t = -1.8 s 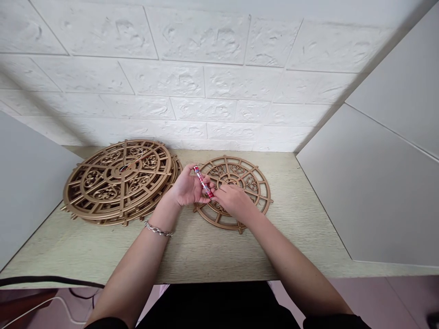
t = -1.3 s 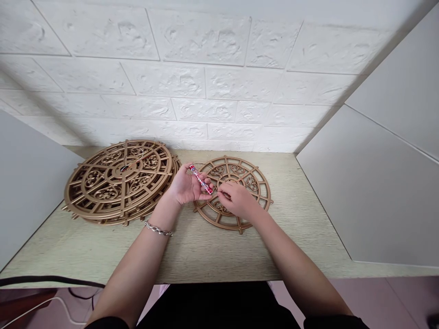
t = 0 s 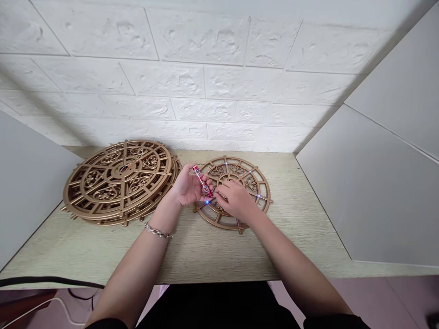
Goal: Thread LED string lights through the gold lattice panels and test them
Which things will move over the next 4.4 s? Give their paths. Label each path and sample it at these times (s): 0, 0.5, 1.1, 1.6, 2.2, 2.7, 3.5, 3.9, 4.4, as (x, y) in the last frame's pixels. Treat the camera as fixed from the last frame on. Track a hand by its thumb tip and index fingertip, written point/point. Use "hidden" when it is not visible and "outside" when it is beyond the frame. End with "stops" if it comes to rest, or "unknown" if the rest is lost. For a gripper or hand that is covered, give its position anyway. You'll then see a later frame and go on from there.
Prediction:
red battery: (202, 181) (198, 178) (195, 178) (196, 178) (191, 175) (203, 183) (207, 187) stops
left hand: (197, 165)/(201, 177) (193, 164)/(197, 172) (188, 164)/(190, 172) (189, 164)/(191, 173) (185, 161)/(187, 167) (208, 169)/(210, 173) (222, 179)/(215, 184) (224, 180)/(215, 186) (213, 170)/(218, 176)
right hand: (216, 194)/(216, 196) (248, 172)/(250, 183) (242, 174)/(241, 183) (235, 176)/(240, 188) (230, 176)/(232, 185) (226, 177)/(223, 178) (222, 182)/(218, 184) (224, 181)/(221, 184) (226, 178)/(224, 182)

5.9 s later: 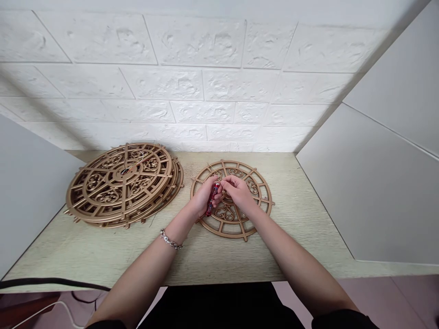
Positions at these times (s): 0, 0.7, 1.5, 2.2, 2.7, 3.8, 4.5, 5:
red battery: (213, 199) (212, 200) (206, 196) (201, 188) stops
left hand: (218, 177)/(219, 191) (219, 178)/(218, 192) (212, 178)/(210, 185) (200, 172)/(197, 176) stops
right hand: (221, 181)/(221, 186) (221, 183)/(222, 186) (220, 184)/(221, 180) (220, 184)/(216, 183) (211, 201)/(215, 207) (208, 203)/(213, 204) (210, 204)/(215, 204) (211, 201)/(216, 203)

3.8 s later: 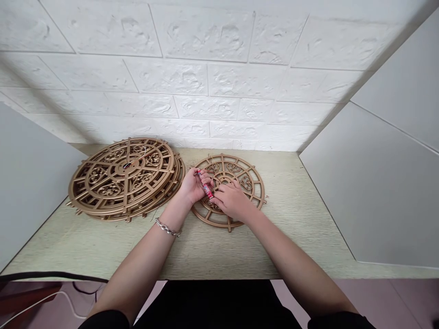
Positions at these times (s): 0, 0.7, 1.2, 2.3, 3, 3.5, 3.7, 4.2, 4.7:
red battery: (204, 185) (205, 185) (205, 185) (204, 184) (206, 186) (205, 185) (205, 185) (210, 178) (208, 178)
left hand: (203, 171)/(199, 173) (203, 170)/(201, 174) (202, 171)/(199, 174) (201, 171)/(198, 174) (203, 172)/(199, 175) (202, 172)/(198, 175) (202, 171)/(199, 174) (203, 170)/(208, 170) (199, 168)/(208, 174)
right hand: (210, 200)/(214, 200) (211, 201)/(216, 201) (212, 198)/(217, 200) (213, 197)/(217, 199) (213, 197)/(216, 199) (215, 197)/(217, 201) (215, 197)/(216, 200) (225, 184)/(225, 191) (222, 187)/(221, 187)

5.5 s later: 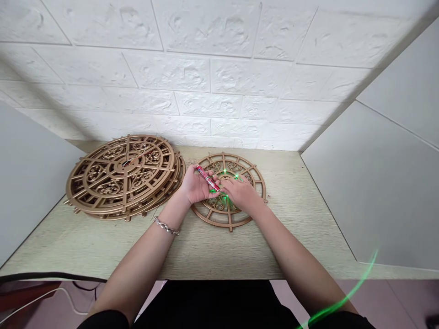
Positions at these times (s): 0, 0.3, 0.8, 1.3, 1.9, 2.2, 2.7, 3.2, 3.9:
left hand: (201, 166)/(208, 173) (202, 166)/(209, 173) (202, 165)/(208, 172) (201, 166)/(205, 173) (203, 166)/(206, 174) (204, 166)/(207, 176) (205, 165)/(207, 177) (210, 166)/(215, 181) (210, 166)/(218, 179)
right hand: (221, 189)/(221, 187) (221, 189)/(220, 187) (221, 188)/(222, 188) (224, 188)/(223, 193) (225, 190)/(225, 194) (224, 191)/(223, 194) (236, 183)/(226, 177) stops

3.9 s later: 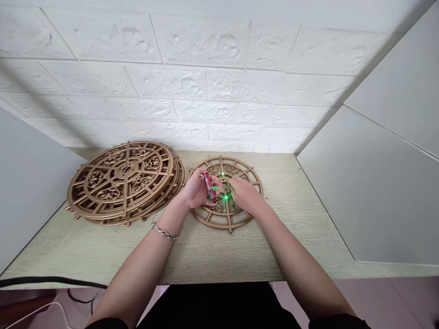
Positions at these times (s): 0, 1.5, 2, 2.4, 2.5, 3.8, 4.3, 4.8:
red battery: (210, 187) (207, 206) (204, 210) (205, 210) (205, 210) (206, 186) (210, 179) (206, 172)
round gold lattice panel: (225, 190) (271, 182) stops
round gold lattice panel: (123, 175) (123, 175) (118, 172) (99, 146) (100, 143) (225, 182) stops
left hand: (208, 169)/(216, 182) (223, 196)/(215, 200) (215, 196)/(219, 190) unknown
right hand: (234, 188)/(225, 183) (178, 152)/(182, 170) (148, 165)/(161, 171) (139, 135)/(136, 140) (145, 132)/(143, 137) (257, 168)/(255, 172) (235, 167)/(232, 169) (222, 172)/(220, 174)

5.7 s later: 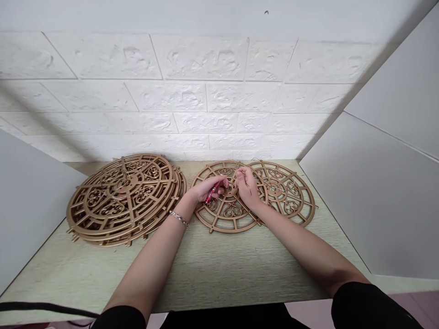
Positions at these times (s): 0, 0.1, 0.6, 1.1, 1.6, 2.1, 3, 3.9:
right hand: (238, 173)/(236, 174) (236, 175)/(238, 175) (236, 175)/(230, 173) (229, 182)/(226, 170) (227, 180)/(225, 181) (230, 175)/(229, 178) (227, 180)/(226, 184) (226, 181)/(226, 184)

